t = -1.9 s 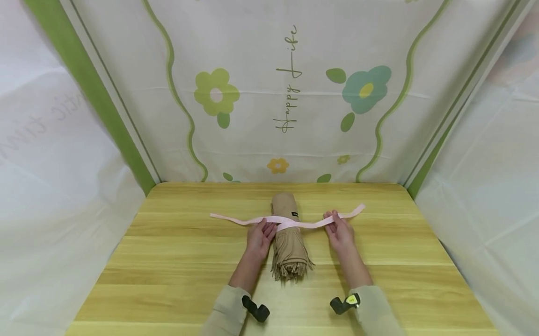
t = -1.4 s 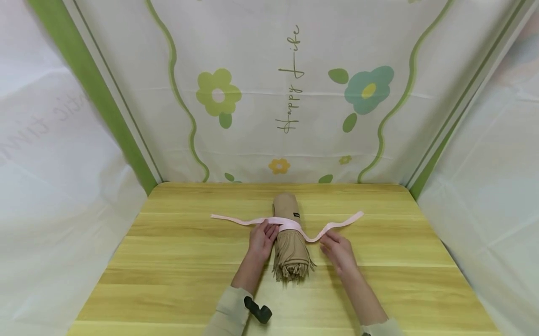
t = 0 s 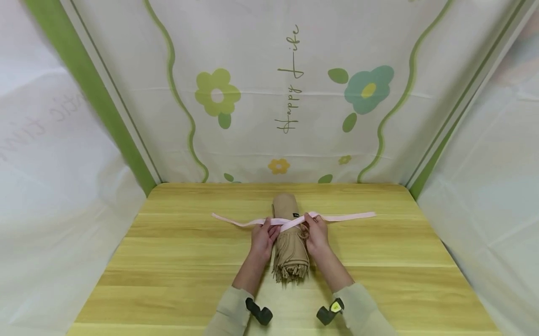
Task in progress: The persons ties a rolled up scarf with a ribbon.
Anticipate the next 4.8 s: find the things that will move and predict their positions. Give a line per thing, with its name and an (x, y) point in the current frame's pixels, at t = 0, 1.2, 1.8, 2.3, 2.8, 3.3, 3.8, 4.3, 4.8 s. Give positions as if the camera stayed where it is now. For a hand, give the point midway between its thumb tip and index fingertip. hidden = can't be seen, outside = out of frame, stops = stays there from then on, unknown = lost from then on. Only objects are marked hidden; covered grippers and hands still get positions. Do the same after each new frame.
left hand: (270, 220) (268, 217) (264, 221) (266, 221) (266, 218) (264, 216) (267, 214) (271, 212) (282, 217)

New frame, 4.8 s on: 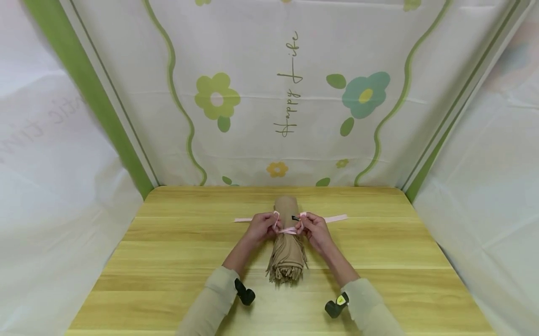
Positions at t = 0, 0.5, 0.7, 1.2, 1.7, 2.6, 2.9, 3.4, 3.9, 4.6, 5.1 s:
pink ribbon: (288, 231) (289, 231) (288, 230) (290, 215) (290, 215) (288, 214) (288, 216) stops
right hand: (299, 218) (297, 212) (296, 211) (291, 210) (290, 211) (288, 213) (292, 212) (291, 219) (291, 209) (301, 208) (301, 204)

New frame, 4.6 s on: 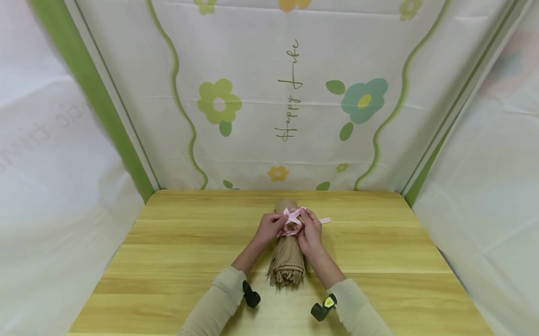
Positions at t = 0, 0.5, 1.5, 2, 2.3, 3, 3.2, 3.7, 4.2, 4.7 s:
right hand: (302, 211) (301, 207) (291, 224) (293, 222) (292, 222) (290, 219) (291, 218) (300, 212) stops

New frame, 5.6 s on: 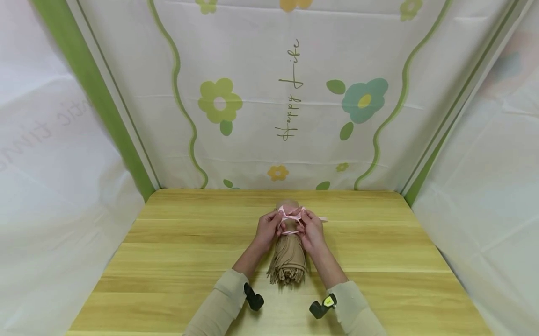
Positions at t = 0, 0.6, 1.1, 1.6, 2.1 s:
left hand: (284, 217) (281, 219) (278, 217) (267, 219) (257, 222)
right hand: (301, 211) (306, 214) (310, 213) (322, 216) (335, 220)

